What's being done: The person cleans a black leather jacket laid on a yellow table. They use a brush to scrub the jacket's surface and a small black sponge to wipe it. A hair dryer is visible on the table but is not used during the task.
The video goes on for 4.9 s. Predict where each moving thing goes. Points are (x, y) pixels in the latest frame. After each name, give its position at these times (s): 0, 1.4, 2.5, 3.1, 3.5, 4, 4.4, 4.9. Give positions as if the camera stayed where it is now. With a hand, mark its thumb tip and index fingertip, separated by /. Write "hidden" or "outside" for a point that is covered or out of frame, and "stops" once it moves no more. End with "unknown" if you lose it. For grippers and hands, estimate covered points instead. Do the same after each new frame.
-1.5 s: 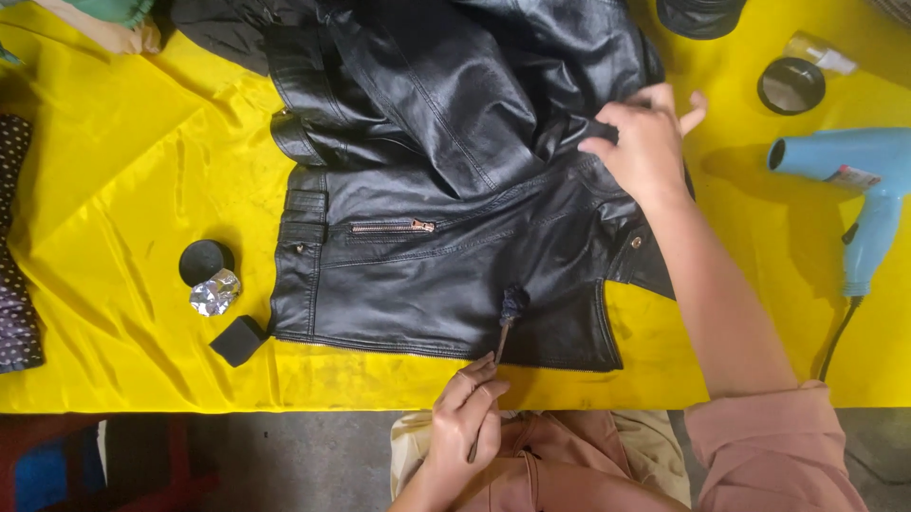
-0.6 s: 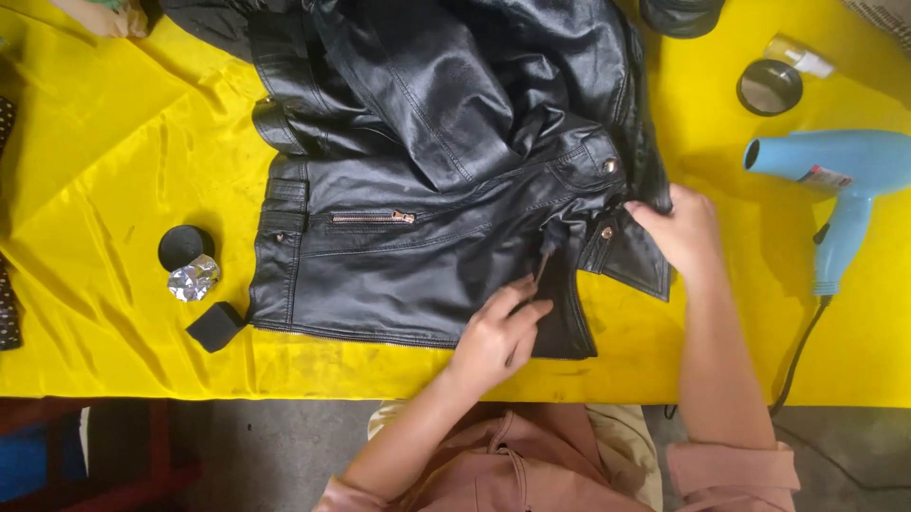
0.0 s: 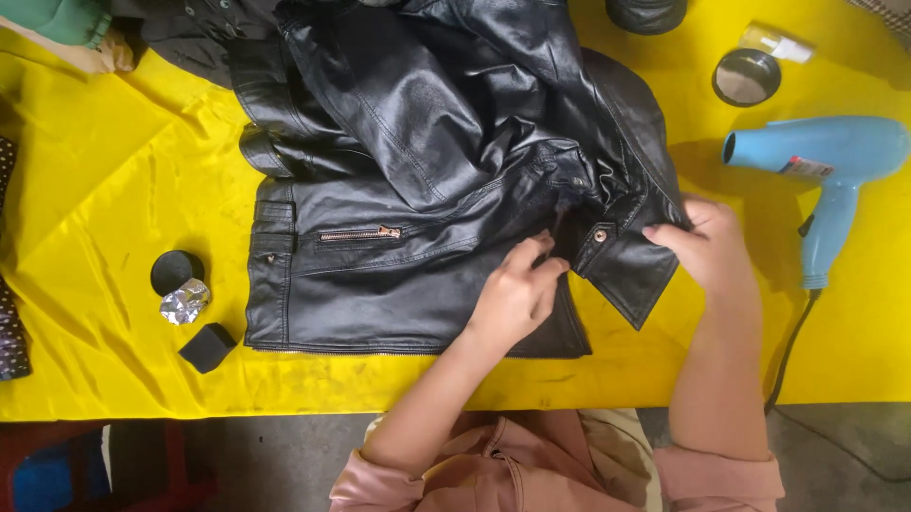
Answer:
thin-handled dark brush: (557, 225) (527, 256) (553, 249) (589, 233) (529, 290) (566, 260) (511, 316) (534, 346)
left hand: (554, 273)/(565, 271) (528, 308)/(540, 309) (537, 300)/(560, 302) (580, 285)/(583, 291) (512, 356)/(521, 360) (542, 327)/(555, 327) (487, 387)/(505, 385) (517, 421)/(530, 414)
right hand: (648, 239)/(655, 238) (574, 143)/(584, 139) (608, 204)/(668, 149) (623, 206)/(652, 173) (638, 201)/(662, 164) (639, 204)/(662, 163) (635, 204)/(659, 166) (634, 204)/(657, 173)

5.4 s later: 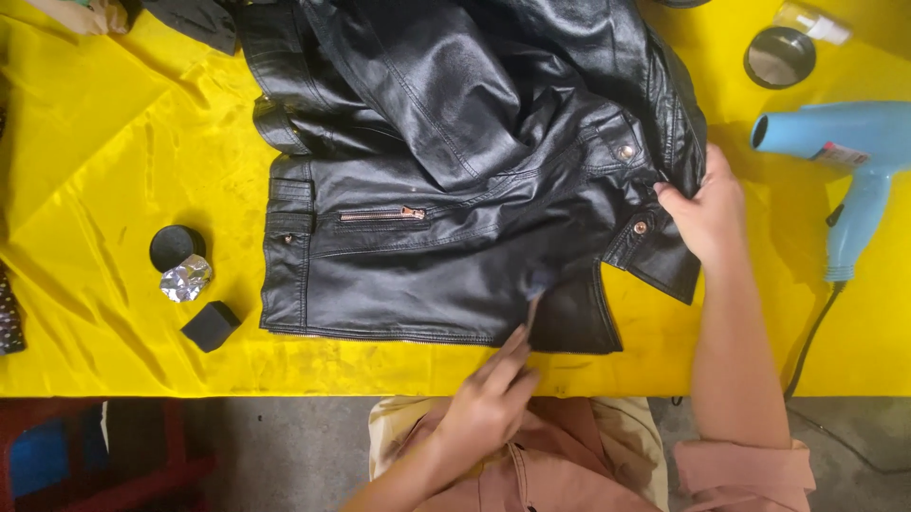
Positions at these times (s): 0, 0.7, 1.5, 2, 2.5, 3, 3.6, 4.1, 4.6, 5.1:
thin-handled dark brush: (532, 306) (432, 291) (538, 311) (546, 317) (469, 295) (72, 337) (117, 305) stops
small black sponge: (211, 326) (211, 326) (211, 326) (211, 326) (211, 326) (211, 326) (207, 321) (364, 295) (295, 308) (353, 287)
left hand: (518, 379)/(537, 370) (430, 366)/(438, 359) (517, 388)/(535, 363) (526, 378)/(539, 366) (457, 378)/(475, 354) (97, 369)/(94, 350) (223, 340)/(209, 307) (360, 314)/(340, 292) (293, 315)/(297, 295) (293, 319)/(296, 303)
right hand: (661, 187)/(685, 156) (666, 176)/(688, 160) (574, 349)/(591, 299) (570, 341)/(586, 295) (569, 342)/(582, 298) (574, 329)/(582, 300) (570, 325)/(578, 298) (444, 311)/(425, 280) (425, 311)/(417, 269) (428, 315)/(421, 271)

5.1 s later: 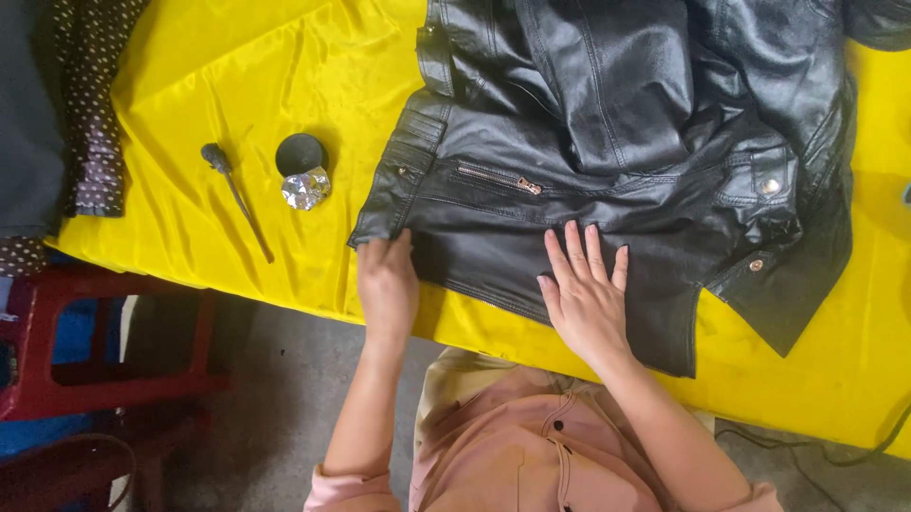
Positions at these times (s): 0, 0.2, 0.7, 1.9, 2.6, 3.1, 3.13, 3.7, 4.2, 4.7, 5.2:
small black sponge: (466, 237) (497, 234) hidden (387, 192) (377, 173) (371, 159) (370, 158) (374, 179) (393, 193) (415, 210) hidden
left hand: (409, 251)/(417, 236) (493, 241)/(499, 223) (460, 199)/(461, 194) (396, 202)/(393, 177) (369, 181)/(377, 174) (373, 169)/(382, 165) (370, 155)/(377, 147) (378, 184)/(380, 180) (433, 227)/(436, 215) (428, 211)/(422, 185) (542, 276)/(547, 257)
right hand: (543, 280)/(546, 236) (557, 254)/(575, 209) (555, 250)/(598, 190) (418, 168)/(403, 148) (434, 140)/(418, 128) (425, 152)/(417, 129) (425, 153)/(419, 130) (431, 151)/(419, 129) (441, 152)/(431, 131) (472, 145)/(457, 133) (481, 159)/(462, 140)

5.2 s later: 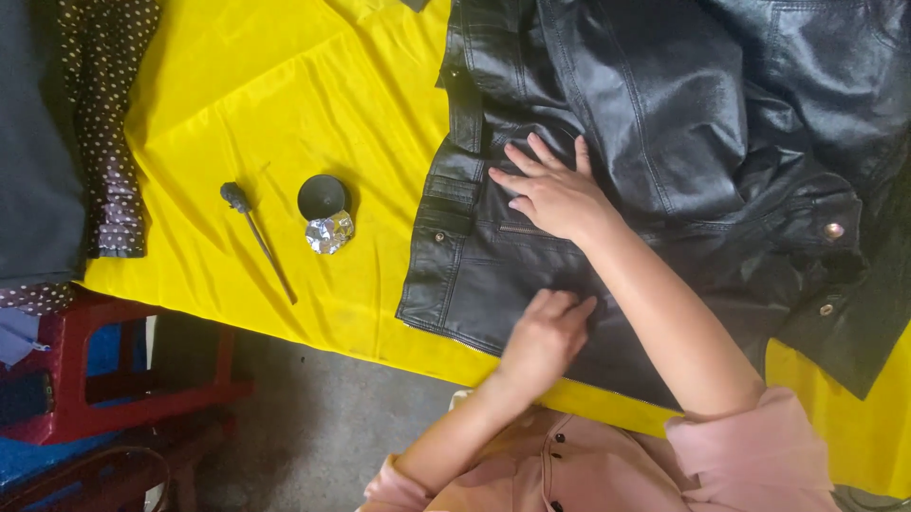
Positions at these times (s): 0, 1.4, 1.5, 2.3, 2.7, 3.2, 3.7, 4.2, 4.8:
small black sponge: hidden hidden hidden (423, 326) (411, 279) (408, 287) (395, 244) (393, 292) (422, 331)
left hand: (582, 323)/(587, 303) (521, 274)/(531, 266) (476, 275)/(489, 263) (428, 339)/(443, 317) (426, 294)/(426, 271) (419, 299)/(423, 282) (404, 258)/(404, 237) (402, 299)/(408, 280) (426, 346)/(441, 326)
right hand: (514, 198)/(493, 176) (603, 300)/(638, 216) (604, 295)/(635, 219) (604, 294)/(632, 221) (473, 245)/(443, 233) (439, 230)/(419, 202) (437, 229)/(419, 201) (475, 203)/(460, 186) (464, 205)/(460, 179)

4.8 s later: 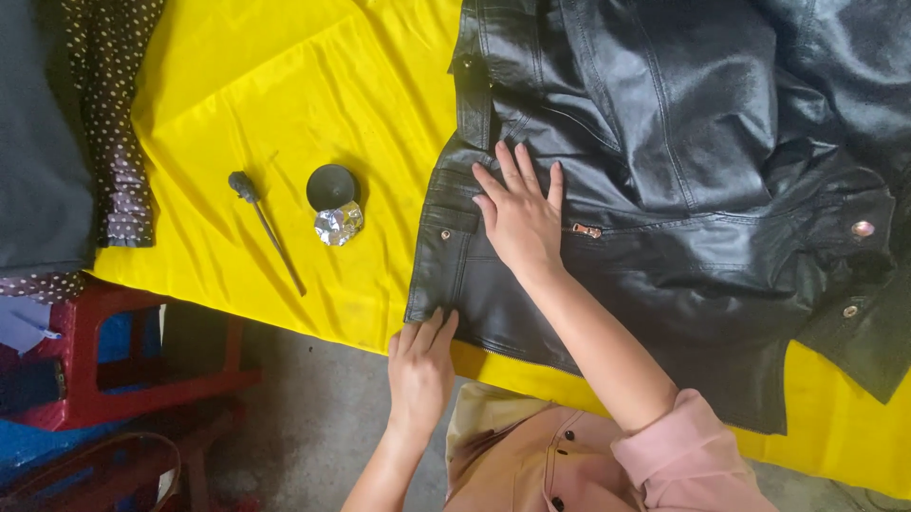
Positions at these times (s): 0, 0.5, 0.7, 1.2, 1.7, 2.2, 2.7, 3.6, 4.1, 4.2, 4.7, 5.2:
small black sponge: (434, 321) hidden hidden hidden (441, 172) (410, 209) (412, 228) (415, 264) (416, 257) (416, 255) (417, 249) (400, 339)
left hand: (437, 337)/(453, 316) (467, 230)/(476, 213) (452, 277)/(464, 262) (478, 213)/(485, 197) (446, 185)/(454, 171) (425, 221)/(431, 205) (455, 286)/(464, 276) (433, 270)/(434, 251) (479, 315)/(487, 298) (472, 331)/(480, 316) (433, 260)/(429, 243) (392, 346)/(398, 328)
right hand: (478, 194)/(475, 167) (493, 194)/(477, 169) (494, 190)/(476, 168) (519, 185)/(483, 164) (518, 182)/(479, 164) (516, 182)/(479, 165) (513, 185)/(477, 167) (512, 184)/(477, 167) (506, 182)/(477, 166) (505, 181)/(476, 166) (446, 204)/(428, 177) (464, 186)/(450, 149)

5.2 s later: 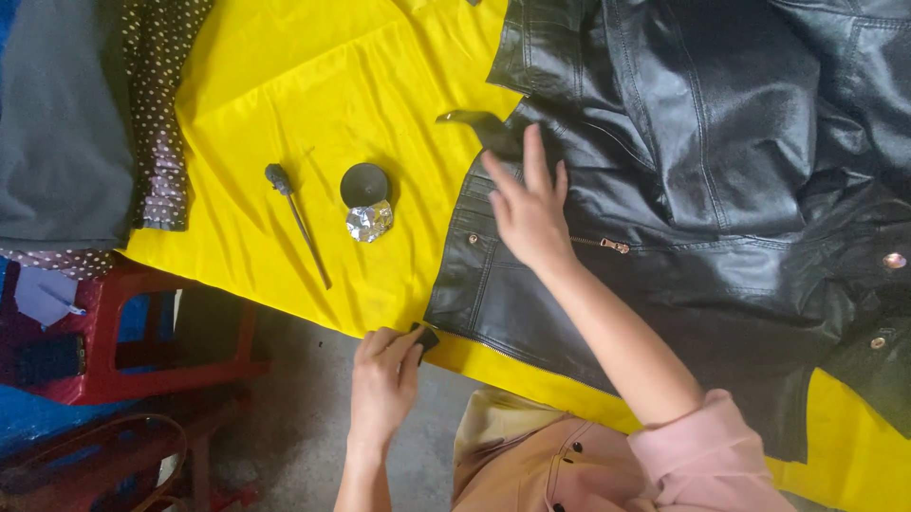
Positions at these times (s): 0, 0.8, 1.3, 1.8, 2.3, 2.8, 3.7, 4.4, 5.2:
small black sponge: (423, 338) (484, 339) (549, 278) (497, 285) (476, 319) (598, 363) (527, 350) (596, 344) (554, 305)
left hand: (415, 345)/(421, 327) (485, 350)/(499, 330) (563, 294)/(564, 264) (516, 298)/(527, 277) (475, 335)/(493, 313) (606, 379)/(623, 380) (526, 362)/(545, 345) (599, 365)/(615, 333) (559, 320)/(549, 286)
right hand: (494, 193)/(484, 156) (550, 212)/(548, 170) (608, 279)/(609, 235) (601, 289)/(612, 239) (603, 289)/(613, 242) (655, 380)/(645, 351) (645, 387)/(641, 344) (645, 387)/(643, 341) (671, 383)/(664, 350)

